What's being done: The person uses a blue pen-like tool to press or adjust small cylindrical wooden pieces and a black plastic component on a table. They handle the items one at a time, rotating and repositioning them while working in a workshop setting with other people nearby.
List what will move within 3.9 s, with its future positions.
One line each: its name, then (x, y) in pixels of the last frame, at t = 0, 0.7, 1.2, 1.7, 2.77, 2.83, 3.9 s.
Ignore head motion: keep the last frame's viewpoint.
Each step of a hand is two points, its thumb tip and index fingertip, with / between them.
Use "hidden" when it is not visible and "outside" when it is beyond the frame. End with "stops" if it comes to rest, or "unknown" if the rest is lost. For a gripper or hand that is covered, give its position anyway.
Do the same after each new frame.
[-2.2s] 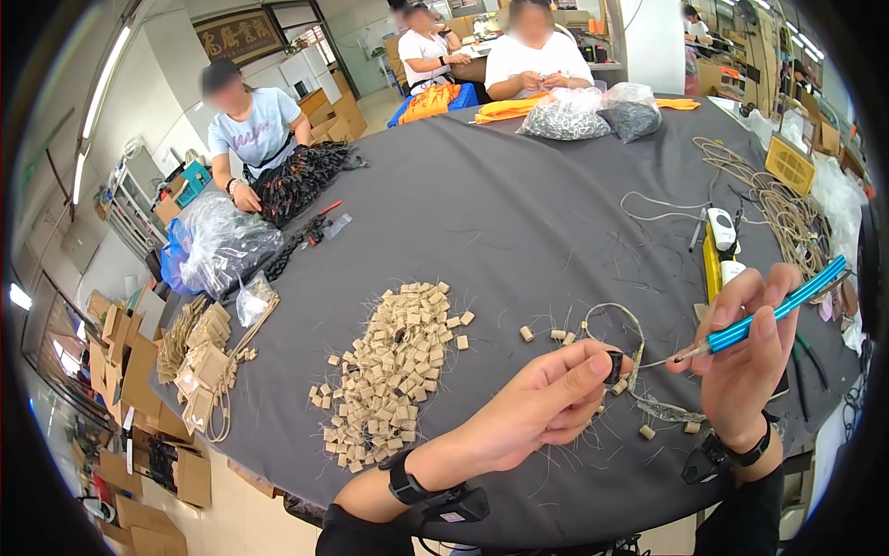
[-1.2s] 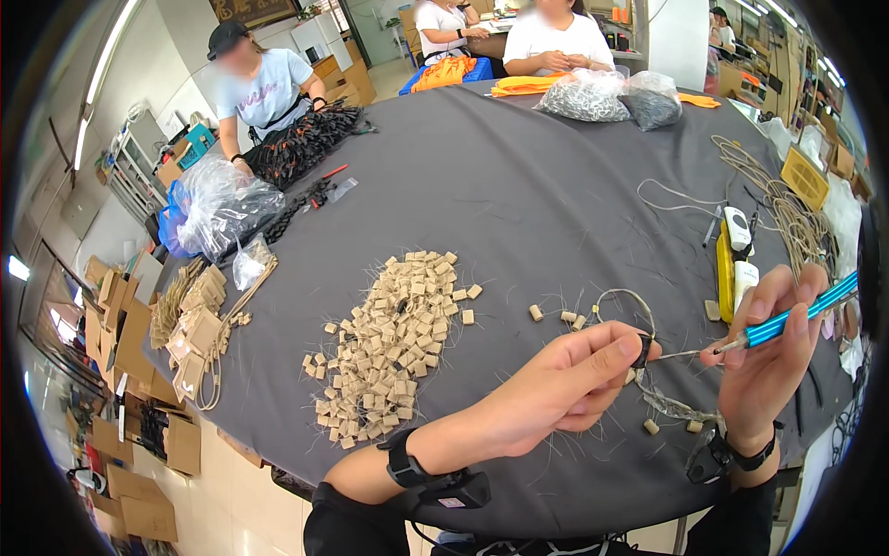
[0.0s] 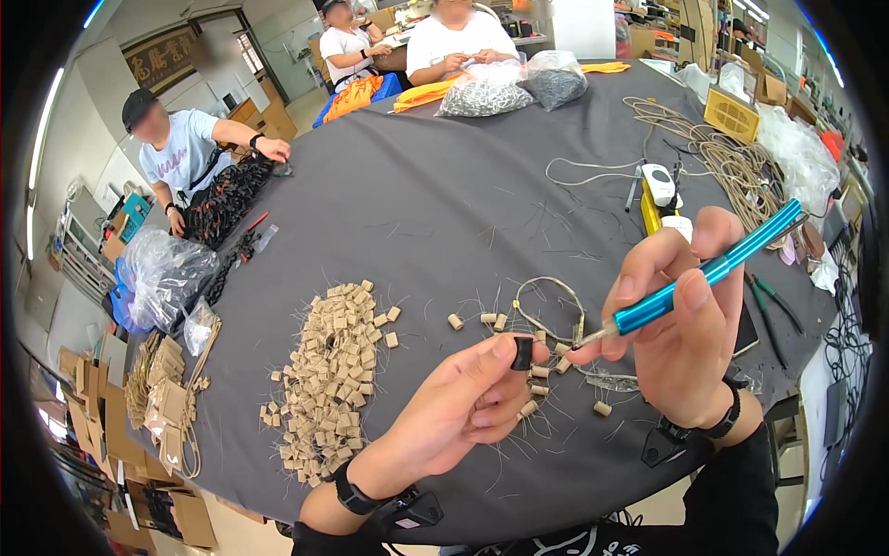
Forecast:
blue pen-like heating tool: (699, 278) (641, 271) (617, 273) (661, 285) (660, 330) stops
small black cylindrical piece: (522, 353) (532, 366) (527, 373) (506, 352) stops
left hand: (498, 334)/(545, 353) (514, 344)/(555, 349) (515, 349)/(548, 348) (486, 337)/(529, 342) stops
right hand: (699, 264)/(690, 235) (627, 263)/(616, 240) (611, 266)/(600, 246) (635, 290)/(652, 245) (582, 347)/(648, 299) stops

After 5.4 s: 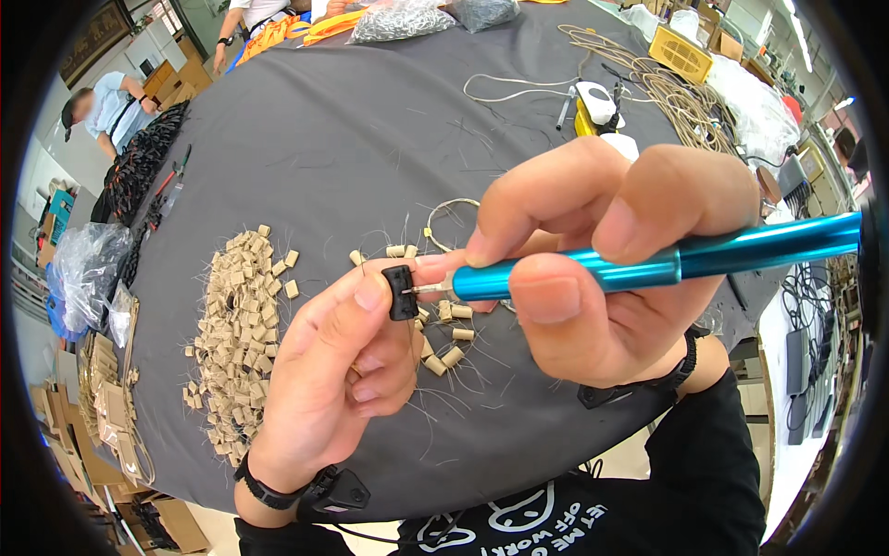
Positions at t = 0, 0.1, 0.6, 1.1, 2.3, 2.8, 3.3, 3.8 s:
blue pen-like heating tool: (646, 268) (645, 270) (650, 267) (649, 268) (650, 271) (650, 274) (664, 288) (655, 295)
right hand: (500, 292)/(610, 209) (498, 297)/(609, 215) (508, 296)/(613, 208) (511, 294)/(621, 203) (514, 288)/(630, 203) (514, 288)/(631, 201) (522, 296)/(638, 214) (522, 297)/(631, 221)

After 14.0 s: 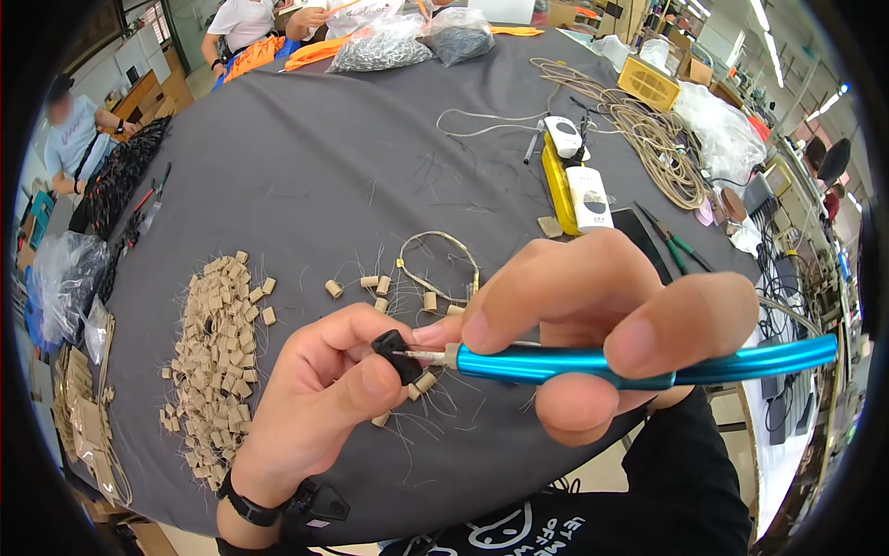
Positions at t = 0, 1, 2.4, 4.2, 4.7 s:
blue pen-like heating tool: (642, 370) (638, 379) (461, 270) (619, 303) (620, 303)
small black cylindrical piece: (397, 356) (396, 356) (392, 349) (376, 357) (382, 353)
left hand: (382, 366)/(407, 348) (379, 364)/(405, 346) (394, 367)/(384, 345) (358, 370)/(393, 345) (361, 371)/(395, 347)
right hand: (501, 434)/(547, 382) (482, 415)/(538, 378) (422, 351)/(416, 329) (571, 327)/(588, 235) (561, 334)/(599, 232)

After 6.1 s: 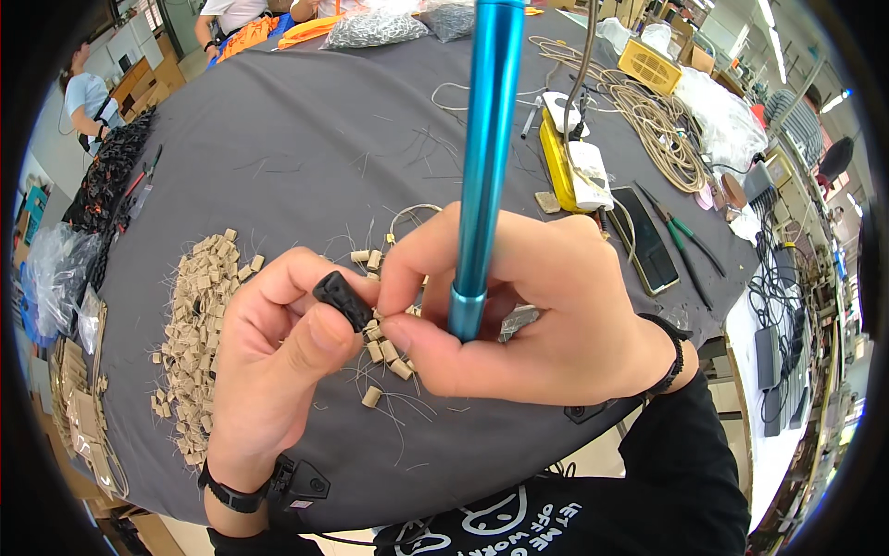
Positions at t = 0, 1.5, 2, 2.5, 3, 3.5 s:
blue pen-like heating tool: (478, 222) (655, 244) (653, 277) (654, 282) (648, 281) (537, 203)
small black cylindrical piece: (343, 300) (357, 314) (357, 312) (355, 312) (355, 311) (338, 311)
left hand: (327, 325)/(356, 290) (330, 326)/(366, 308) (335, 319)/(373, 287) (337, 323)/(366, 299) (342, 323)/(360, 316) (328, 336)/(354, 292)
right hand: (420, 337)/(414, 298) (726, 255)/(626, 195) (683, 323)/(645, 214) (641, 348)/(650, 231) (595, 356)/(639, 223) (483, 228)/(436, 154)

